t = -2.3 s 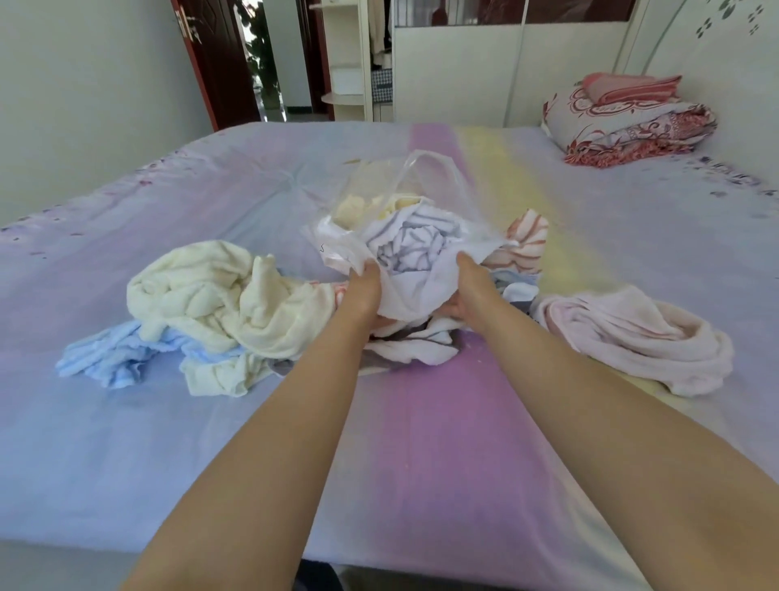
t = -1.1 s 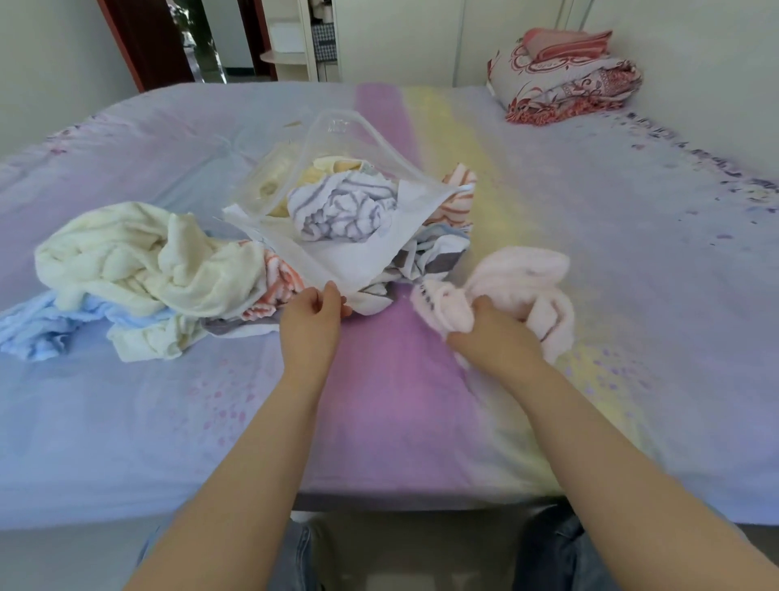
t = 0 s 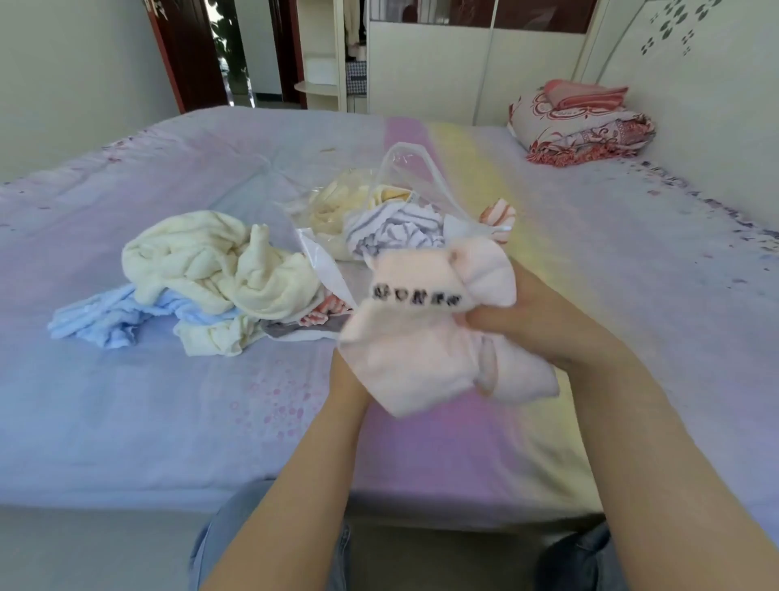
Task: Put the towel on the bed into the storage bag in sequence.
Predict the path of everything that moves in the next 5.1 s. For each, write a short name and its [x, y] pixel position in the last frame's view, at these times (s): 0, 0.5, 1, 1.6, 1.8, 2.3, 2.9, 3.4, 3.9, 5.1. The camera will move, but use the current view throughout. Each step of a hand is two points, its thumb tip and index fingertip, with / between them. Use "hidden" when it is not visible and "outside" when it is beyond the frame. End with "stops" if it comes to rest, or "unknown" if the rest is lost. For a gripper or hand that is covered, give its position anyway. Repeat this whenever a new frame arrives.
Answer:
clear plastic storage bag: [383, 213] [343, 246] [346, 253] [349, 239] [357, 245] [392, 229] [411, 243] [393, 264] stops
pale pink towel: [432, 323] [404, 309] [364, 262] [365, 239] [370, 246] stops
white and grey checked towel: [292, 330] [292, 330] [292, 330] [292, 330] [292, 330] [404, 306] [446, 355] [459, 416] [462, 347] [459, 408]
white towel with orange stripes: [326, 311] [326, 311] [326, 311] [326, 311] [326, 311] [326, 311] [326, 311] [326, 311] [326, 311] [385, 326]
left hand: [380, 334]/[376, 347] [375, 333]/[377, 357] [370, 317]/[382, 337] [371, 313]/[388, 332] [371, 300]/[390, 315] [354, 281]/[370, 276] [407, 294]/[406, 286] [452, 388]/[456, 391] [438, 335]/[455, 329] [386, 377]/[377, 344]
right hand: [457, 319]/[444, 262] [413, 295]/[429, 254] [384, 283]/[388, 264] [353, 260]/[348, 250] [407, 305]/[392, 302] [445, 298]/[454, 282] [483, 384]/[477, 376] [490, 364]/[481, 349] [468, 403]/[463, 407] [505, 402]/[502, 371]

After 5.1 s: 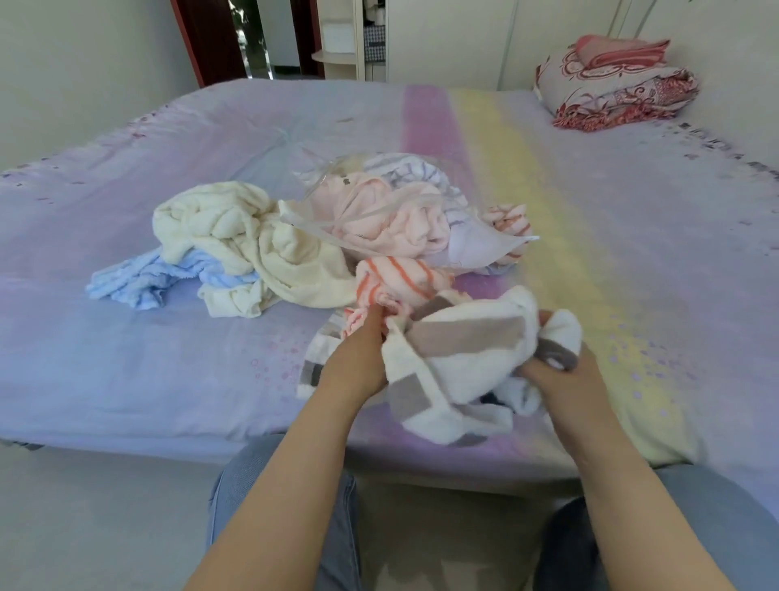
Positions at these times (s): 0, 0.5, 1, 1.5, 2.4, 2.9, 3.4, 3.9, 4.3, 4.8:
clear plastic storage bag: [402, 213] [402, 213] [383, 209] [370, 207] [384, 207] [393, 213] [386, 216] [393, 215] [386, 225] [379, 218]
white and grey checked towel: [463, 359] [542, 197] [399, 257] [402, 285] [434, 281] [411, 273] [377, 253] [394, 232] [379, 240] [381, 237]
white towel with orange stripes: [396, 286] [436, 318] [422, 351] stops
left hand: [396, 336]/[388, 305] [403, 321]/[387, 317] unknown
right hand: [509, 354]/[508, 327] [568, 216]/[606, 193] [436, 256]/[461, 220] [372, 284]/[383, 264] [499, 334]/[512, 336] [379, 304]/[360, 278] [408, 293]/[407, 287] [385, 259]/[385, 253] [365, 277]/[362, 266] [365, 263]/[362, 255]

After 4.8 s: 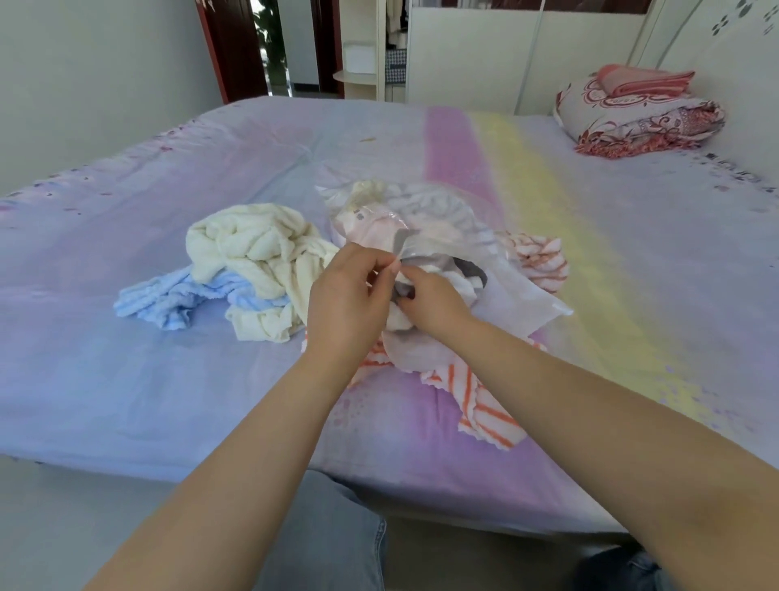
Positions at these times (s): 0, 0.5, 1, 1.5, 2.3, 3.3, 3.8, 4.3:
clear plastic storage bag: [432, 253] [438, 253] [441, 268] [435, 264] [435, 264] [426, 251] [418, 251] [431, 258]
white and grey checked towel: [436, 274] [434, 268] [453, 306] stops
white towel with orange stripes: [472, 396] [472, 396] [466, 374] [551, 361] [476, 385] [407, 244] [414, 258] [425, 260]
left hand: [390, 263]/[395, 267] [395, 268]/[396, 265] [399, 286]/[394, 265] [497, 381]/[496, 326] [450, 348]/[486, 359] [391, 339]/[412, 373] [371, 316]/[386, 321] [440, 334]/[402, 308]
right hand: [400, 292]/[396, 282] [394, 315]/[374, 293] [457, 405]/[497, 348] [558, 349]/[549, 337] [468, 378]/[477, 349] [393, 283]/[393, 290] [418, 301]/[409, 261] [515, 285]/[536, 257]

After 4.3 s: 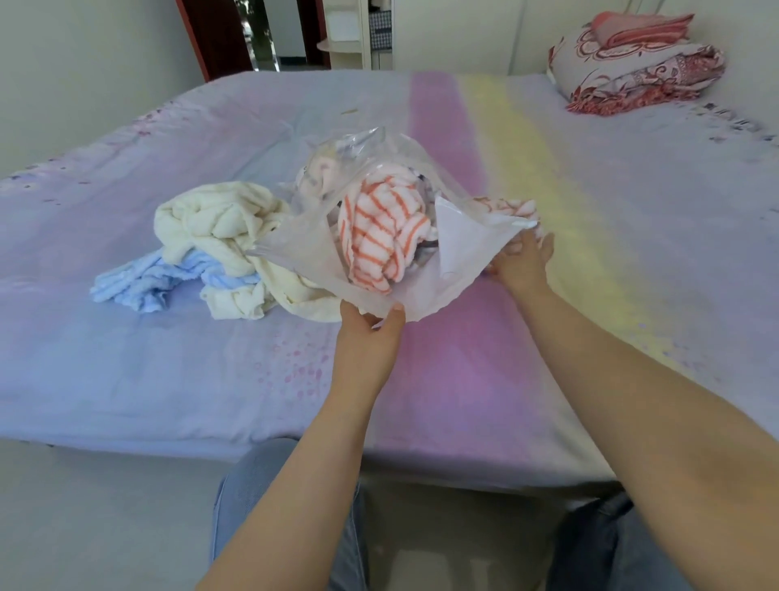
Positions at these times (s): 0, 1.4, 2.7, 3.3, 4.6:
clear plastic storage bag: [389, 225] [403, 227] [360, 236] [374, 235] [396, 252]
peach towel with orange stripes: [511, 222] [471, 379] [354, 282] [387, 281] [387, 281]
white towel with blue stripes: hidden [512, 263] [512, 263] [512, 263] [476, 378]
left hand: [400, 301]/[365, 278] [447, 354]/[436, 342] [353, 328]/[365, 352] [369, 307]/[370, 343] [443, 395]/[455, 397]
right hand: [486, 251]/[507, 221] [451, 376]/[453, 330] [338, 295]/[328, 248] [479, 331]/[469, 316] [479, 348]/[479, 340]

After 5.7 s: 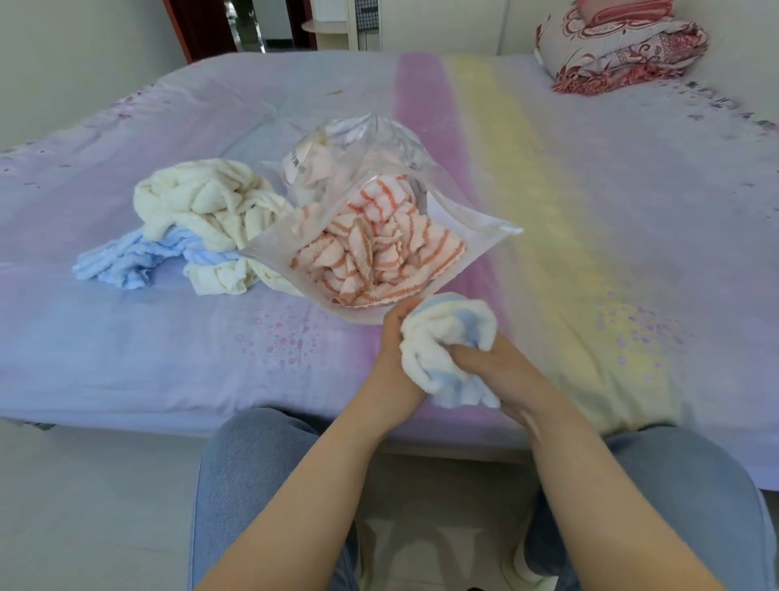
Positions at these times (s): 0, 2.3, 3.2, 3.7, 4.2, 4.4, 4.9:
clear plastic storage bag: [371, 217] [355, 219] [351, 217] [358, 223] [349, 226] [355, 228] [356, 227]
white towel with blue stripes: [448, 347] [410, 383] [351, 204] [322, 216] [349, 199] [309, 176] [309, 176]
left hand: [430, 403]/[428, 361] [329, 302]/[365, 330] [344, 305]/[363, 340] [325, 291]/[351, 322] [319, 294]/[340, 327] [319, 285]/[341, 303] [316, 282]/[296, 258]
right hand: [432, 385]/[429, 345] [408, 366]/[392, 319] [397, 216]/[396, 155] [343, 261]/[325, 222] [301, 214]/[313, 186] [310, 249]/[309, 245] [344, 324]/[342, 232]

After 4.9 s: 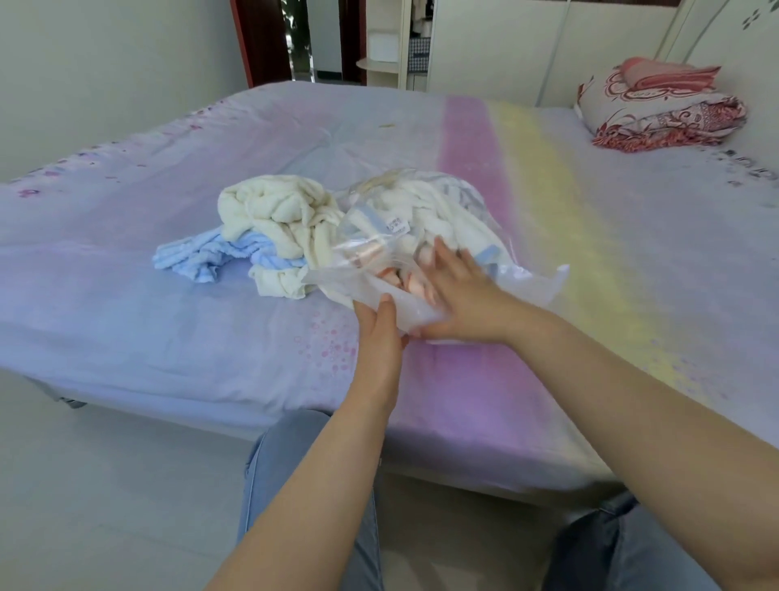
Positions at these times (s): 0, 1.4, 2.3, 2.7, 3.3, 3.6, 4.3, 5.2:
clear plastic storage bag: [426, 250] [422, 237] [434, 230] [434, 230] [434, 230] [402, 209] [439, 241] [443, 238]
cream towel: [282, 217] [282, 217] [306, 251] [401, 359] [441, 388] [504, 228] [425, 259] [437, 249]
left hand: [388, 295]/[368, 272] [376, 293]/[366, 305] [321, 268]/[309, 259] [389, 315]/[375, 325] [410, 335]/[410, 315] [385, 327]/[386, 338] [402, 313]/[395, 340] [399, 319]/[396, 341]
right hand: [407, 337]/[411, 253] [472, 152]/[465, 136] [384, 286]/[386, 272] [426, 355]/[419, 324] [445, 395]/[446, 351] [502, 264]/[515, 226] [438, 272]/[443, 220] [412, 282]/[405, 275]

